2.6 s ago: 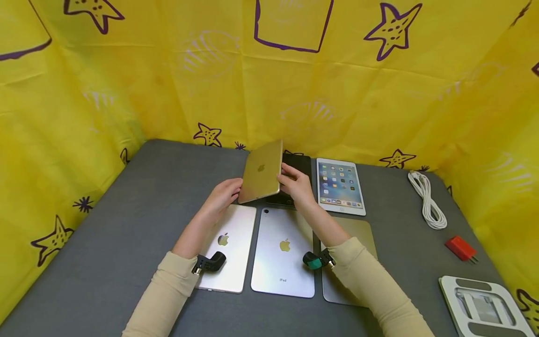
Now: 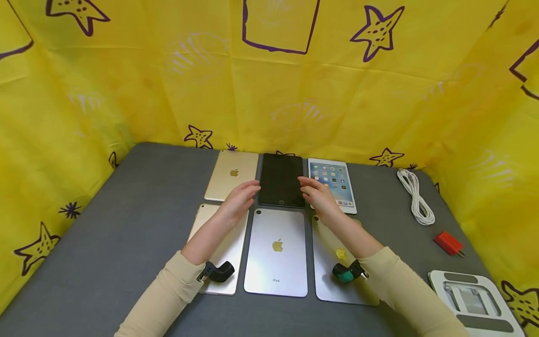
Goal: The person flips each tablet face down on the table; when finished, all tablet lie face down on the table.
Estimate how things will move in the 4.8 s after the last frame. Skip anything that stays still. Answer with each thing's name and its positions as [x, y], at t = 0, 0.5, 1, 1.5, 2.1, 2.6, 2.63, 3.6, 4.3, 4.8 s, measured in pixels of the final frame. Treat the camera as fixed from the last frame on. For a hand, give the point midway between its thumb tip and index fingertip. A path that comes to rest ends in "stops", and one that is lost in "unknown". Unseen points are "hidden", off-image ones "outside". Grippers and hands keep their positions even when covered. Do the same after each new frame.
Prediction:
dark gray tablet: [281, 180] [281, 180] [282, 179] [280, 177] [274, 171] [277, 169] [278, 169] [284, 167] [293, 171] [294, 172]
left hand: [255, 186] [257, 190] [255, 188] [257, 186] [259, 173] [272, 170] [272, 170] [281, 175] [277, 191] [277, 192]
right hand: [298, 183] [297, 189] [297, 190] [296, 192] [280, 192] [277, 190] [277, 190] [280, 157] [302, 162] [308, 166]

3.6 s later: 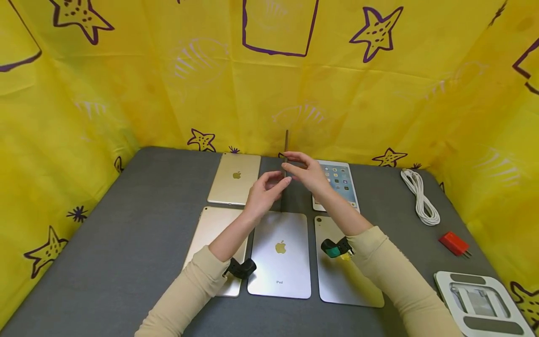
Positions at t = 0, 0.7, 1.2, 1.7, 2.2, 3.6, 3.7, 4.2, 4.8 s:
dark gray tablet: [286, 168] [294, 172] [296, 174] [291, 177] [287, 180] stops
left hand: [283, 176] [279, 192] [279, 194] [274, 195] [271, 199] [288, 202] [295, 202] [314, 202] [311, 203]
right hand: [282, 159] [303, 163] [309, 167] [311, 178] [308, 186] [314, 188] [323, 186] [355, 195] [357, 200]

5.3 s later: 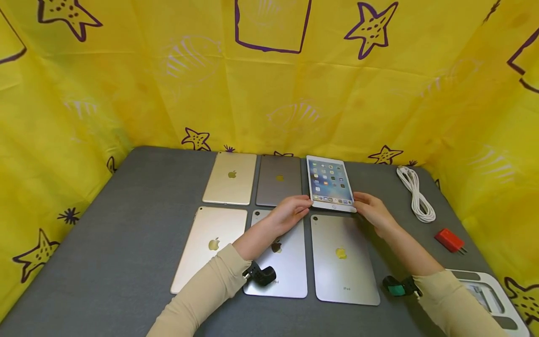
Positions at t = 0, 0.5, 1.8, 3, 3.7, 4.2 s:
gold tablet with white front: [329, 183] [322, 177] [316, 170] [326, 172] [333, 177] [334, 183]
left hand: [307, 201] [308, 192] [317, 174] [317, 200] stops
right hand: [351, 199] [340, 198] [318, 186] [335, 159] [352, 174] [357, 187]

